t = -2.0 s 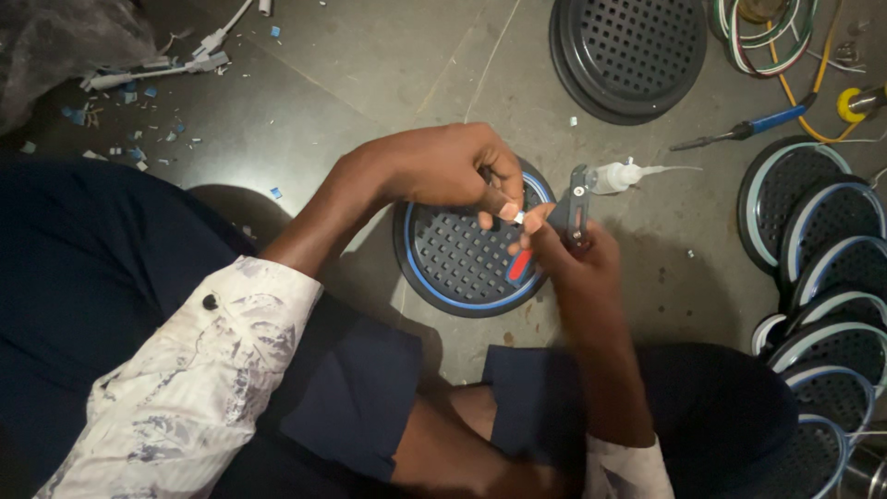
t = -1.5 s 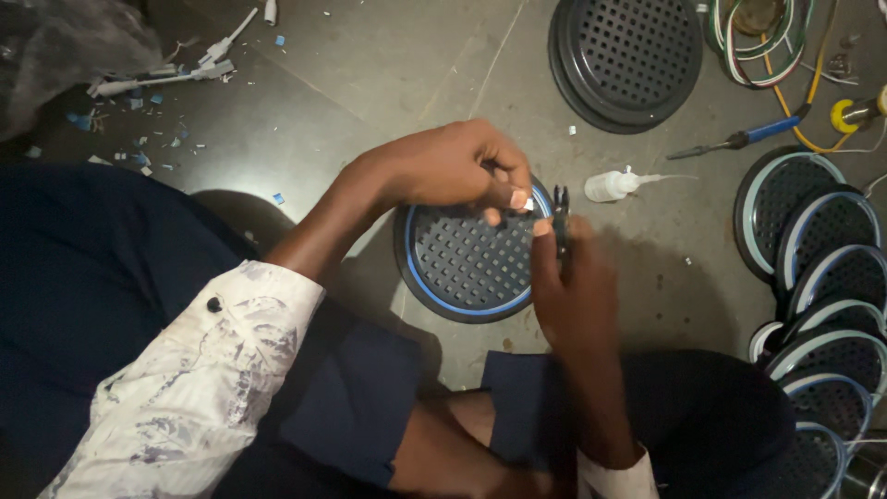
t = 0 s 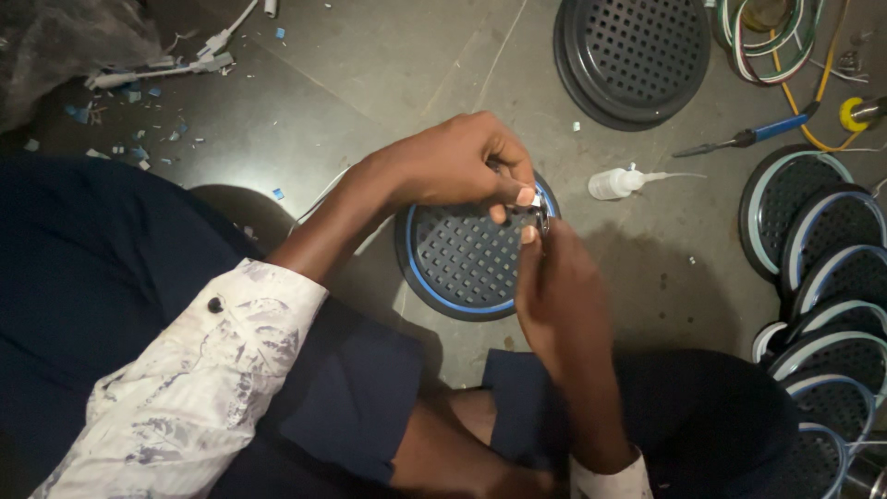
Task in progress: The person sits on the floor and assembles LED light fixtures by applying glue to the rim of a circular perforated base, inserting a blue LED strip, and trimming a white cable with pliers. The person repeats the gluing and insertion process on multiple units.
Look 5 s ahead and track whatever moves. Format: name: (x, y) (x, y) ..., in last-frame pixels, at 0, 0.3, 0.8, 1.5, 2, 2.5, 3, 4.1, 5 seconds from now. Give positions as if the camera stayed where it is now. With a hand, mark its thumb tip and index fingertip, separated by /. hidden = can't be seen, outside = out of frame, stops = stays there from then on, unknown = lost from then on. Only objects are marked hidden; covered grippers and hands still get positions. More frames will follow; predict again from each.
red-handled wire cutter pliers: (542, 225) (545, 223) (551, 209) (569, 217) (566, 217) (562, 222) (560, 222) (634, 282) (634, 282)
blue-handled soldering iron: (746, 137) (746, 137) (746, 137) (746, 137) (746, 137) (746, 137) (746, 137) (762, 142) (745, 98)
blue LED strip with white lead wire: (475, 266) (476, 264) (475, 263) (475, 262) (476, 261) (477, 260) (474, 259) (507, 234) (490, 237)
left hand: (530, 201)/(526, 204) (531, 199)/(527, 206) (537, 193)/(534, 200) (536, 186)/(544, 191) (534, 185)/(553, 184) (527, 175)/(546, 165) (530, 178)/(537, 165) (526, 127)/(532, 131) (557, 115)/(557, 114)
right hand: (530, 233)/(541, 231) (531, 229)/(545, 244) (538, 215)/(531, 256) (556, 216)/(532, 229) (546, 219)/(529, 229) (541, 224)/(533, 228) (541, 226)/(535, 232) (750, 152)/(755, 131) (769, 110)/(777, 88)

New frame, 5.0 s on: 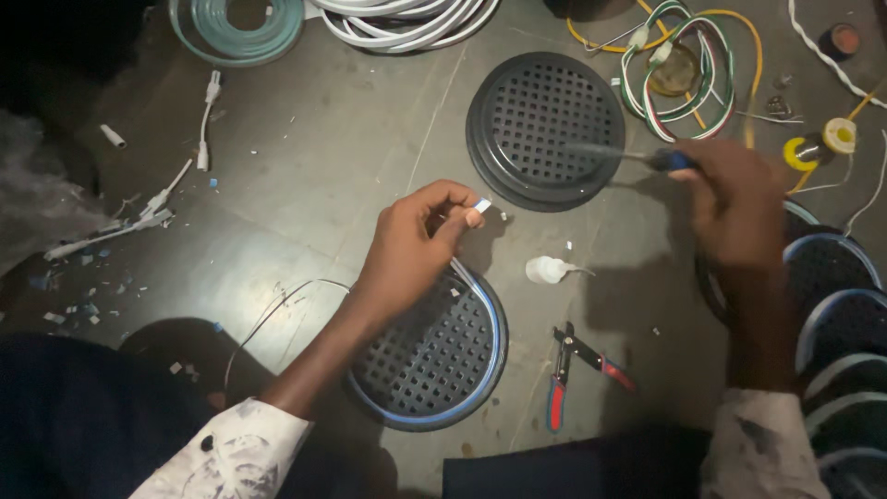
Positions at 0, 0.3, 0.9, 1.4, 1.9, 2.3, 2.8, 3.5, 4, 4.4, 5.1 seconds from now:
blue-handled soldering iron: (663, 161) (614, 170) (597, 178) stops
right hand: (678, 171)/(678, 152) (632, 179)/(624, 161) (626, 185)/(614, 166) (626, 185)/(613, 168) (622, 182)/(611, 168) (627, 182)/(613, 165) (621, 184)/(613, 166) (623, 181)/(612, 168) stops

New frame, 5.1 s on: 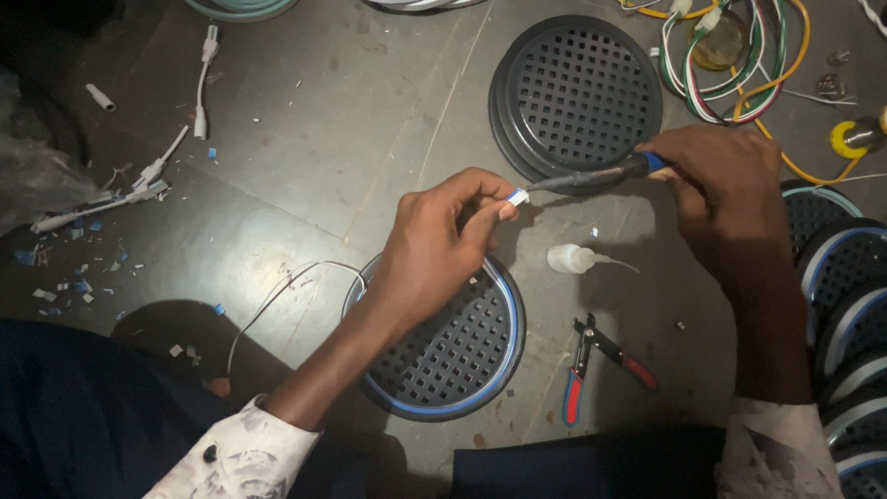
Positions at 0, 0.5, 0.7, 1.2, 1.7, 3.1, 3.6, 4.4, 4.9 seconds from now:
blue-handled soldering iron: (635, 165) (635, 165) (634, 166) (640, 165) (640, 166) (703, 188) (734, 205) stops
blue LED strip with white lead wire: (443, 322) (444, 321) (445, 322) (445, 322) (444, 322) (462, 325) (458, 324) (444, 324) (454, 316)
left hand: (504, 208)/(512, 200) (507, 209)/(513, 203) (507, 209)/(512, 203) (507, 208)/(513, 201) (506, 208)/(513, 203) (497, 202)/(500, 188) (500, 191)/(509, 187) (509, 202)/(510, 188) (511, 204)/(513, 187)
right hand: (668, 171)/(655, 159) (663, 170)/(655, 159) (666, 170)/(655, 161) (677, 170)/(657, 158) (677, 171)/(658, 161) (722, 205)/(708, 176) (746, 169)/(743, 136) (558, 202)/(560, 182) (534, 207)/(548, 187)

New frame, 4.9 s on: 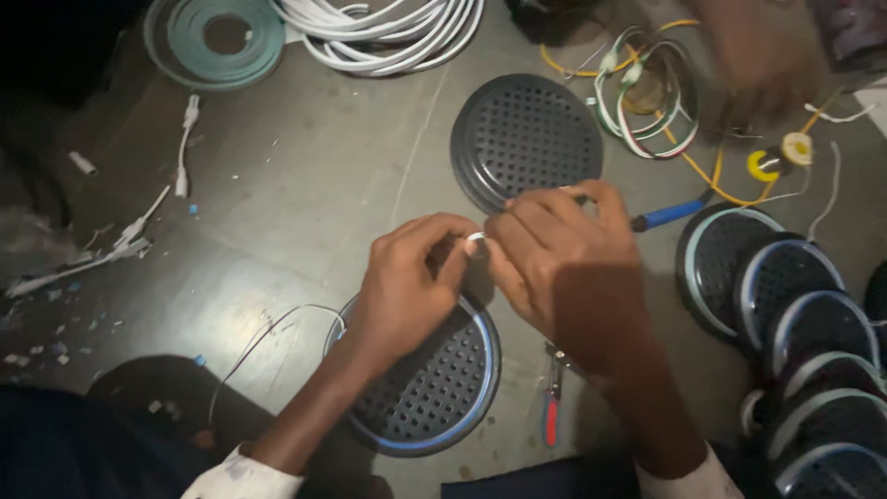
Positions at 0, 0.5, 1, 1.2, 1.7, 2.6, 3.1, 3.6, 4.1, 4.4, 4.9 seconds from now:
red-handled wire cutter pliers: (557, 381) (557, 381) (571, 366) (630, 299) (591, 129) (551, 143) (551, 143) (551, 143) hidden hidden hidden
blue LED strip with white lead wire: (423, 358) (436, 367) (431, 369) (438, 366) (434, 364) (443, 363) (444, 361) (453, 365) (450, 380) (449, 371) (454, 365)
round black perforated base: (414, 370) (414, 370) (414, 370) (414, 370) (414, 370) (414, 370) (437, 376) (444, 368) (442, 386) (442, 384) (449, 377)
left hand: (470, 246)/(470, 230) (475, 253)/(473, 240) (471, 262)/(463, 248) (469, 256)/(462, 245) (453, 265)/(458, 259) (382, 299)/(370, 288) (386, 285)/(368, 275) (416, 271)/(417, 265) (417, 302)/(406, 281) (435, 305)/(438, 283) (421, 292)/(435, 279)
right hand: (489, 248)/(500, 230) (704, 235)/(722, 263) (602, 356)/(604, 346) (664, 304)/(665, 286) (631, 134)/(627, 121) (514, 348)/(521, 337) (533, 343)/(549, 326) (508, 357)/(536, 374) (460, 318)/(473, 306) (468, 300)/(477, 294) (524, 338)/(506, 304)

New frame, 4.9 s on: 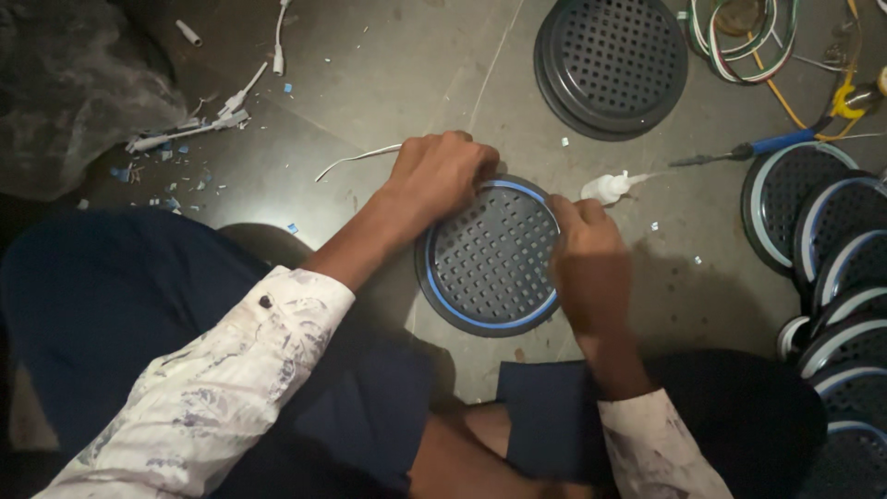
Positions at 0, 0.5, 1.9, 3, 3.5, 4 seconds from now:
blue LED strip with white lead wire: (495, 255) (497, 254) (484, 272) (489, 287) stops
round black perforated base: (493, 255) (495, 257) (482, 275) (487, 289) stops
left hand: (471, 186)/(485, 175) (477, 183)/(500, 170) (475, 214)/(476, 198) (513, 217)/(512, 207) (511, 211)/(513, 203) (513, 208)/(512, 202)
right hand: (566, 235)/(553, 200) (574, 231)/(563, 204) (540, 235)/(549, 229) (543, 237)/(548, 226) (541, 236)/(549, 224) (534, 234)/(543, 225)

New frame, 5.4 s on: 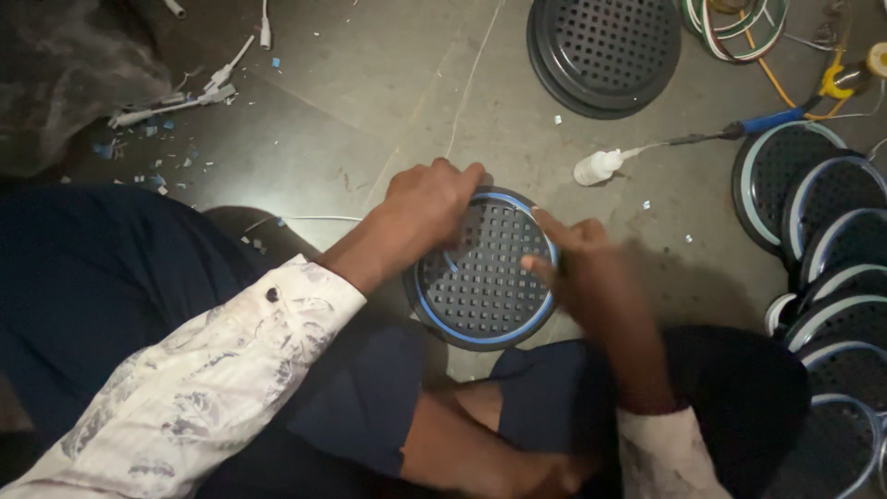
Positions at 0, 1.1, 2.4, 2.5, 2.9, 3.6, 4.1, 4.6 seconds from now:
small white glue bottle: (599, 166) (599, 166) (599, 166) (599, 166) (599, 166) (604, 164) (624, 185) (626, 220)
blue LED strip with white lead wire: (486, 268) (475, 230) (495, 241) stops
round black perforated base: (484, 268) (472, 232) (492, 242) stops
left hand: (456, 225)/(476, 182) (465, 164)/(504, 149) (465, 181)/(493, 162) (469, 179)/(491, 166) (469, 181)/(507, 162) (490, 176)/(517, 162) (490, 180)/(533, 166) (487, 184)/(530, 169)
right hand: (528, 271)/(540, 218) (554, 225)/(550, 195) (564, 219)/(544, 179) (567, 219)/(546, 180) (563, 221)/(545, 179) (590, 176)/(603, 160) (611, 197)/(616, 179) (617, 232)/(633, 199)

